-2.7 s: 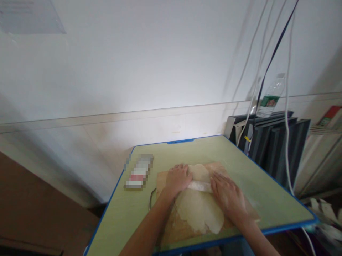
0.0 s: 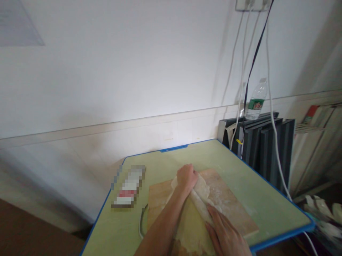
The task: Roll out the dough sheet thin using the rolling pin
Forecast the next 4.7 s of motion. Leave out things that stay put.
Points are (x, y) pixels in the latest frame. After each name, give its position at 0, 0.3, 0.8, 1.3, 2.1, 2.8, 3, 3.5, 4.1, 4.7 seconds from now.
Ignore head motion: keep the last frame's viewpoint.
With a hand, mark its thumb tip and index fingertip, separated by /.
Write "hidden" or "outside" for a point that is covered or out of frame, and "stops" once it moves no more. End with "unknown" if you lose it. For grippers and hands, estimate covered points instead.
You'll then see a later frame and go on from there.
left hand: (192, 171)/(193, 173) (193, 173)/(193, 175) (192, 176)/(193, 178) (193, 175)/(193, 179) (193, 175)/(194, 177) (193, 174)/(195, 176) (193, 173)/(195, 174) (194, 172)/(197, 174) (197, 171)/(199, 173) (197, 171)/(199, 173)

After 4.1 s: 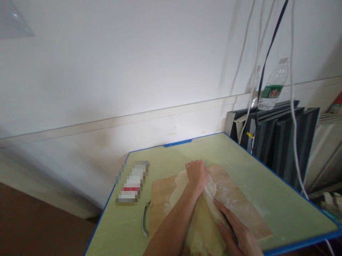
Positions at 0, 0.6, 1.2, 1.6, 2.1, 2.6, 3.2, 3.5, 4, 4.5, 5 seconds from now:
wooden rolling pin: (211, 202) (211, 201) (209, 204) (203, 203) (203, 202) (206, 202) (207, 201) (208, 201) stops
left hand: (201, 167)/(203, 169) (202, 167)/(204, 169) (198, 169)/(201, 169) (193, 171)/(197, 170) (190, 170)/(195, 168) (192, 169)/(198, 169) (195, 168)/(200, 170) (196, 168)/(201, 169) (198, 167)/(202, 169) stops
right hand: (219, 221)/(213, 203) (217, 221)/(213, 204) (216, 225)/(208, 205) (214, 230)/(203, 209) (213, 229)/(204, 209) (215, 228)/(206, 209) (216, 229)/(207, 210) (217, 226)/(206, 211) (219, 227)/(208, 214) stops

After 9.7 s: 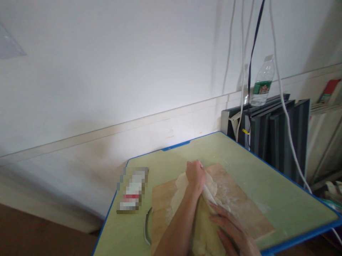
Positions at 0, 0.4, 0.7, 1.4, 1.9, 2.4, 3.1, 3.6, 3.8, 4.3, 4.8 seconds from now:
wooden rolling pin: (209, 198) (209, 198) (209, 198) (207, 199) (208, 202) (211, 201) (222, 204) (228, 204) (228, 203) (232, 201) (234, 201)
left hand: (198, 168)/(202, 168) (197, 167)/(202, 168) (196, 167)/(201, 167) (192, 169)/(197, 164) (203, 185)/(196, 169) (205, 181)/(200, 169) (219, 180)/(216, 168) (226, 177)/(224, 168) (226, 176)/(225, 169) (231, 176)/(228, 168) (233, 175)/(232, 174)
right hand: (219, 231)/(209, 221) (217, 230)/(208, 221) (218, 231)/(208, 222) (217, 232)/(206, 222) (215, 233)/(203, 216) (220, 229)/(208, 212) (229, 229)/(225, 207) (233, 229)/(224, 206) (232, 229)/(224, 206) (236, 228)/(229, 207) (236, 227)/(229, 205)

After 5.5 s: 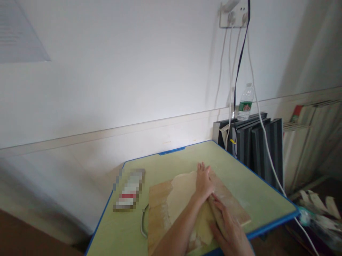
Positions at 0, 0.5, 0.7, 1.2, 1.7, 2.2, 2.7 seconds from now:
wooden rolling pin: (213, 200) (197, 200) (199, 200) (198, 195) (210, 197) (201, 198) (206, 199)
left hand: (207, 178)/(210, 167) (200, 197)/(203, 182) (203, 204)/(200, 183) (203, 208)/(201, 185) (214, 226)/(216, 198) (201, 215)/(202, 188) (207, 222)/(206, 192)
right hand: (214, 222)/(210, 201) (202, 202)/(195, 203) (190, 169)/(185, 165) (190, 169)/(185, 165) (208, 172)/(201, 168) (191, 169)/(189, 165) (196, 170)/(191, 167)

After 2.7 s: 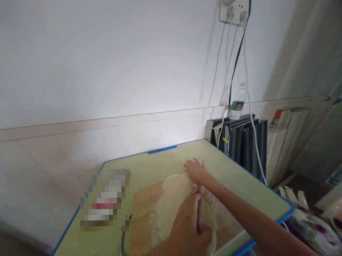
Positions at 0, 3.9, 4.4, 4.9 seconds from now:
right hand: (189, 170)/(184, 167) (187, 173)/(179, 170) (191, 174)/(180, 171) (191, 174)/(182, 175)

